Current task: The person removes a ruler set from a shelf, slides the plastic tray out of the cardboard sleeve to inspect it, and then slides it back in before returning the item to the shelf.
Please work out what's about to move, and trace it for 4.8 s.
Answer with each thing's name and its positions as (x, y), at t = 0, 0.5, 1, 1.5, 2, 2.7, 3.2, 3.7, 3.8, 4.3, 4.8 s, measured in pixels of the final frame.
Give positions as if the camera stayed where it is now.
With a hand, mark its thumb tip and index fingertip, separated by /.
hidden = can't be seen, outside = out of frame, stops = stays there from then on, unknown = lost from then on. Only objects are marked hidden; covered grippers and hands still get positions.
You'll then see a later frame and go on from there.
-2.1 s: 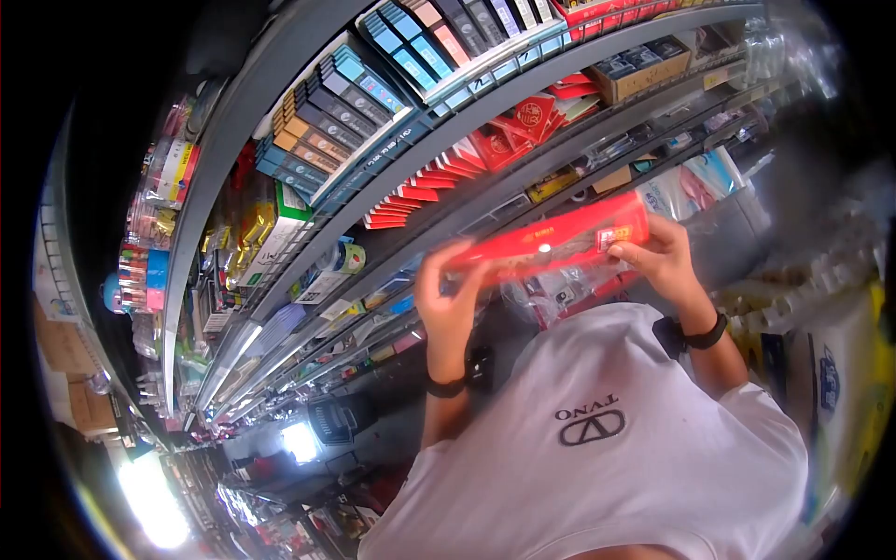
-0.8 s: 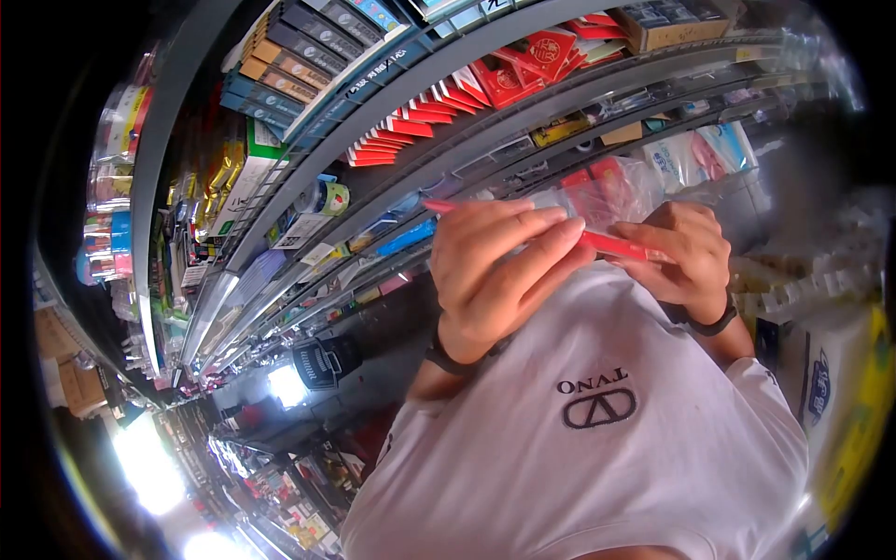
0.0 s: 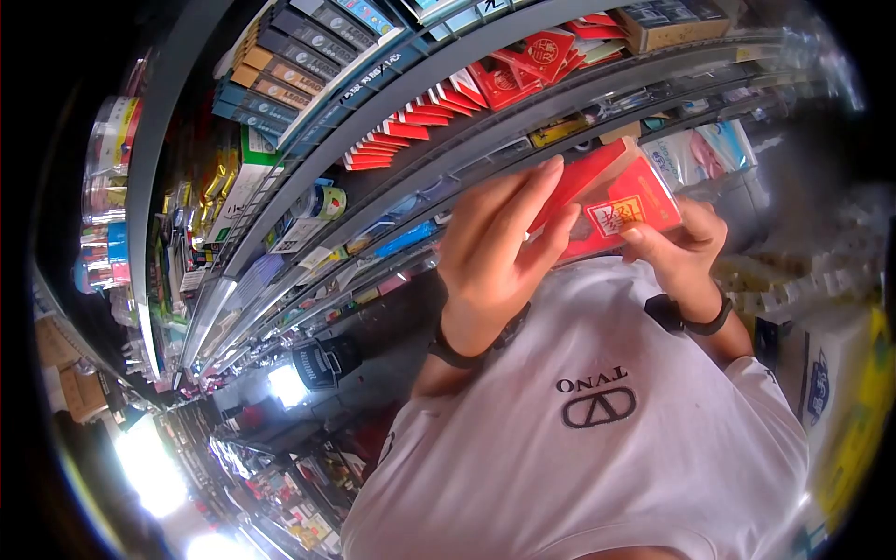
red and tan ruler-set pouch: (595, 207) (590, 182) (587, 214) (580, 221) (582, 219) (597, 222) (586, 211) (602, 165) (592, 169) (584, 207) (575, 187)
clear plastic ruler and set squares: hidden (585, 194) (568, 232) (576, 236) (588, 233) hidden hidden (610, 168) (603, 176) (588, 187) (574, 198)
left hand: (564, 206)/(553, 157) (544, 209)/(540, 175) (515, 202)/(505, 187) (500, 201)/(504, 193) (522, 222)/(518, 209) (515, 230)/(533, 218) (509, 221)/(533, 222) (554, 207)/(554, 190) (561, 204)/(558, 186) (546, 198)/(545, 190) (519, 188)/(463, 146)
right hand: (620, 233)/(626, 208) (641, 181)/(634, 170) (597, 242)/(600, 185) (604, 241)/(601, 178) (616, 222)/(606, 192) (622, 232)/(622, 202) (624, 240)/(632, 227) (631, 169)/(639, 134) (623, 162)/(639, 126) (619, 187)/(618, 137) (612, 190)/(613, 180)

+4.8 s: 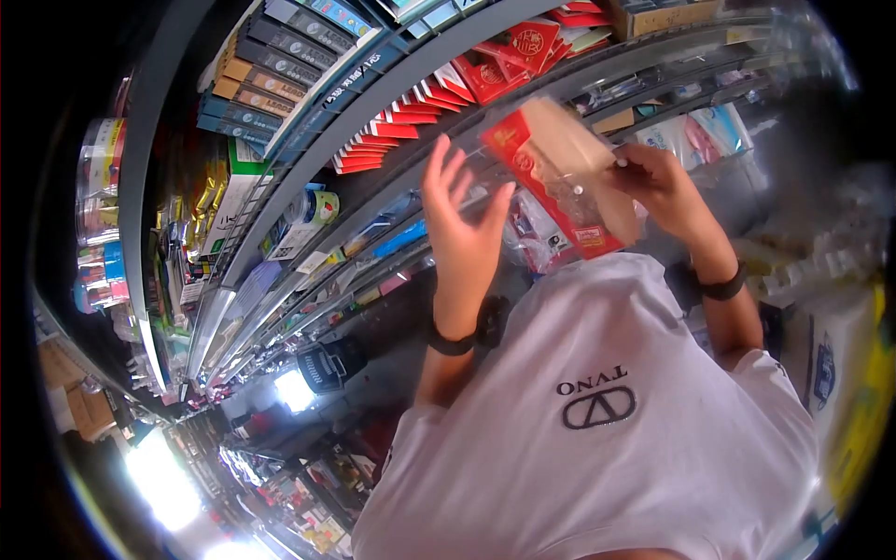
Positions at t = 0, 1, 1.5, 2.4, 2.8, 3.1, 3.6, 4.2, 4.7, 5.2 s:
red and tan ruler-set pouch: (567, 178) (560, 169) (572, 180) (559, 171) (535, 168) (536, 168) (525, 182) (541, 170) (548, 184) (535, 183)
clear plastic ruler and set squares: (567, 189) (568, 187) (578, 203) (589, 183) (608, 159) (613, 155) (607, 164) (592, 162) (588, 171) (613, 169)
clear plastic protractor: hidden hidden hidden hidden hidden hidden hidden hidden (560, 192) (532, 173)
left hand: (508, 182)/(449, 143) (547, 208)/(546, 185) (556, 219)/(560, 195) (537, 194)/(537, 181) (516, 191)/(518, 182) (518, 194)/(520, 184) (514, 197)/(501, 159) (562, 204)/(545, 194) (555, 205)/(547, 200) (520, 189)/(512, 184)
right hand: (604, 179)/(606, 169) (598, 195)/(592, 176) (582, 215)/(576, 188) (597, 199)/(591, 169) (619, 178)/(613, 150) (623, 161)/(618, 141) (616, 169)/(609, 148) (593, 177)/(587, 162) (610, 170)/(586, 165) (620, 169)/(604, 156)

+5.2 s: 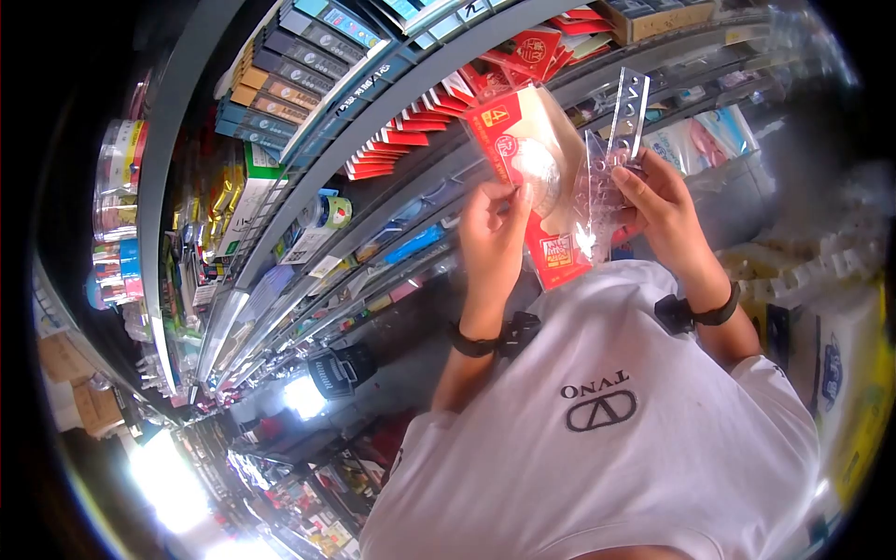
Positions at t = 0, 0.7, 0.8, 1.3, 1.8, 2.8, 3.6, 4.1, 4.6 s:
red and tan ruler-set pouch: (539, 186) (544, 169) (553, 178) (552, 180) (546, 180) (536, 176) (544, 178) (502, 161) (483, 153)
clear plastic ruler and set squares: (613, 171) (621, 184) (621, 186) (628, 166) (626, 162) (614, 161) (615, 150) (597, 158) (576, 177)
clear plastic protractor: (536, 176) (552, 186) (554, 187) (566, 195) (557, 188) (529, 173) (534, 180) (503, 172) (490, 171)
left hand: (524, 192)/(518, 187) (594, 263)/(540, 160) (601, 271)/(554, 163) (583, 219)/(549, 165) (570, 207)/(536, 165) (524, 184)/(520, 169) (536, 186)/(531, 170) (484, 182)/(482, 160) (490, 182)/(484, 165)
right hand: (620, 170)/(605, 158) (624, 179)/(616, 167) (621, 180)/(612, 171) (634, 170)/(625, 155) (630, 170)/(624, 155) (610, 170)/(609, 156) (598, 177)/(619, 161) (594, 196)/(599, 184) (574, 208)/(585, 197)

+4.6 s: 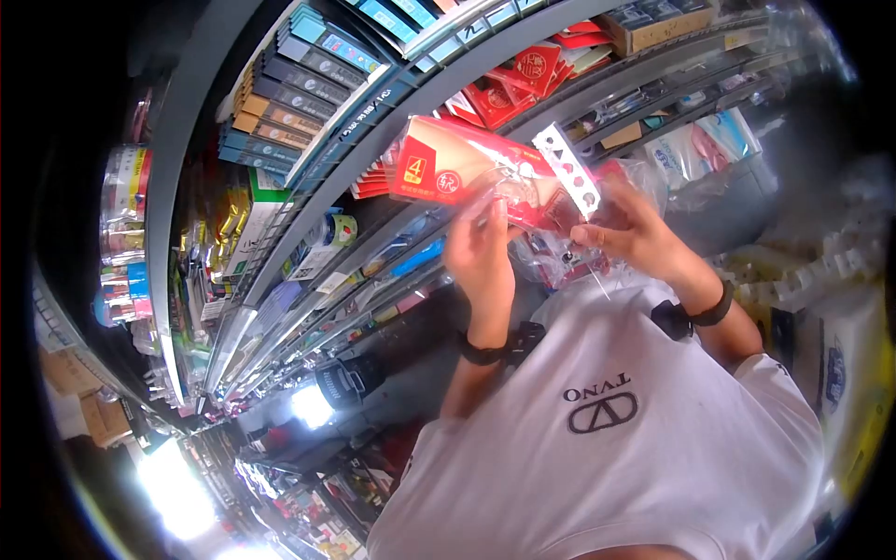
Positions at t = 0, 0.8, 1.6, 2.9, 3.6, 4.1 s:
red and tan ruler-set pouch: (486, 175) (489, 174) (527, 167) (559, 229) (579, 233) (526, 216)
clear plastic ruler and set squares: (578, 199) (582, 191) (587, 184) (604, 172) (602, 167) (641, 156)
clear plastic protractor: (493, 193) (493, 202) (527, 196) hidden hidden hidden
left hand: (494, 205)/(487, 187) (491, 204)/(485, 193) (531, 206)/(534, 205) (550, 226)/(543, 228) (574, 233)/(566, 226) (492, 221)/(495, 215)
right hand: (576, 231)/(587, 218) (569, 220)/(586, 204) (570, 227)/(586, 199) (596, 198)/(589, 184) (593, 195)/(595, 177) (666, 148)/(634, 146)

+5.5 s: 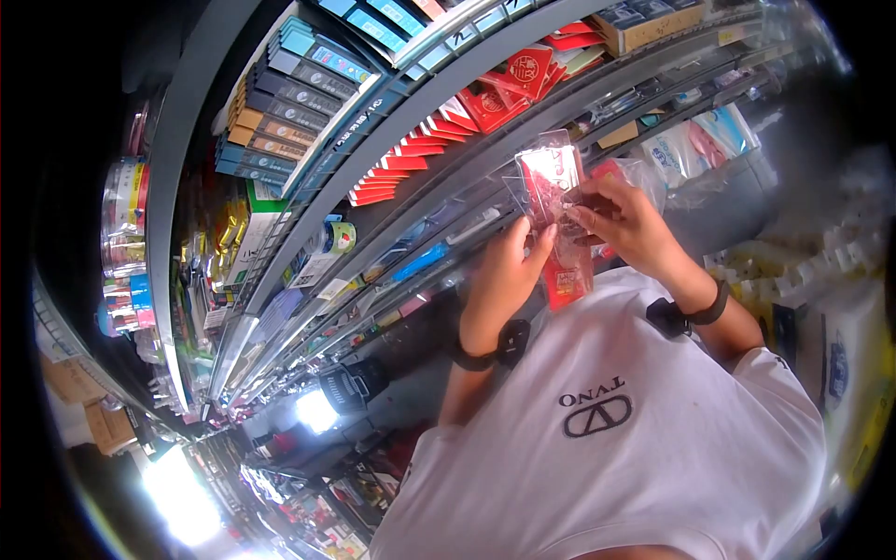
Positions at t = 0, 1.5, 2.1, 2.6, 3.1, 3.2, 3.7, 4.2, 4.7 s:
red and tan ruler-set pouch: (559, 224) (537, 210) (559, 227) (549, 218) (540, 213) (536, 213) (522, 212) (500, 230) (459, 235)
clear plastic ruler and set squares: (571, 207) (557, 242) (550, 231) (536, 219) (527, 218) (523, 218) (519, 217) (504, 245) (498, 212)
left hand: (554, 233)/(541, 228) (519, 226)/(522, 210) (535, 229)/(544, 217) (529, 223)/(541, 210) (515, 222)/(530, 210) (511, 222)/(526, 211) (517, 242)/(523, 227) (501, 264)/(501, 241) (443, 253)/(441, 233)
right hand: (575, 212)/(571, 201) (563, 237)/(549, 212) (557, 241)/(545, 204) (566, 218)/(558, 201) (562, 226)/(549, 205) (560, 230)/(546, 207) (528, 243)/(530, 221) (503, 254)/(504, 232) (500, 226)/(499, 214)

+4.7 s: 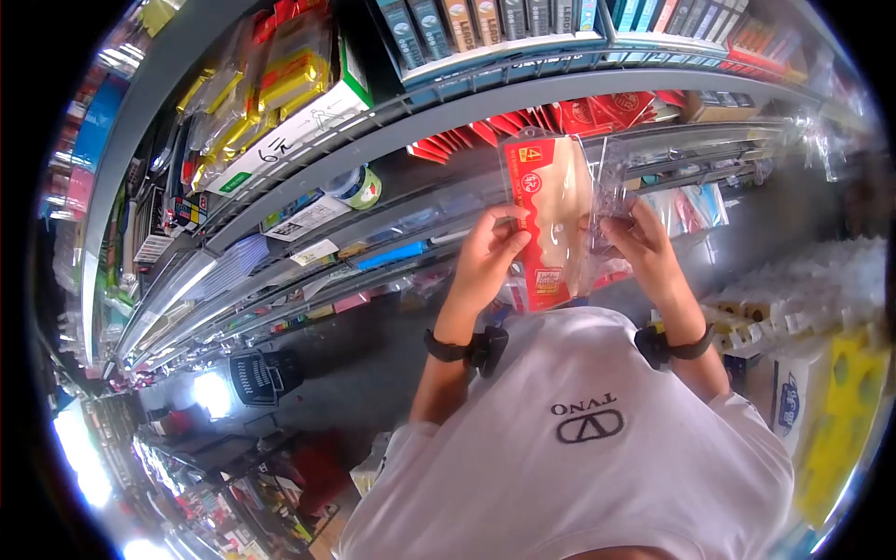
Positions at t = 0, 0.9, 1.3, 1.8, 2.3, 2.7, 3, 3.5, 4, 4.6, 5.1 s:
red and tan ruler-set pouch: (549, 221) (544, 209) (569, 196) (586, 193) (593, 202) (594, 195) (607, 192) (638, 181) (645, 182) (639, 180) (647, 176)
clear plastic ruler and set squares: (606, 210) (581, 217) (609, 209) (625, 212) (664, 198) (675, 185) (660, 188) (657, 195) (649, 199) (647, 201) (640, 203)
left hand: (527, 235)/(522, 214) (516, 221)/(511, 193) (567, 231)/(537, 184) (594, 251)/(556, 178) (587, 241)/(553, 190) (593, 236)/(555, 186) (600, 235)/(569, 178) (631, 225)/(608, 173) (634, 228)/(616, 181) (636, 233)/(621, 186) (636, 230)/(615, 177)
right hand: (608, 223)/(603, 213) (585, 228)/(578, 206) (616, 217)/(603, 191) (628, 224)/(613, 199) (674, 198)/(663, 185) (663, 205)/(669, 193) (646, 211)/(657, 196) (651, 209)/(655, 195) (647, 216)/(648, 200) (644, 219)/(649, 191) (648, 210)/(648, 186)

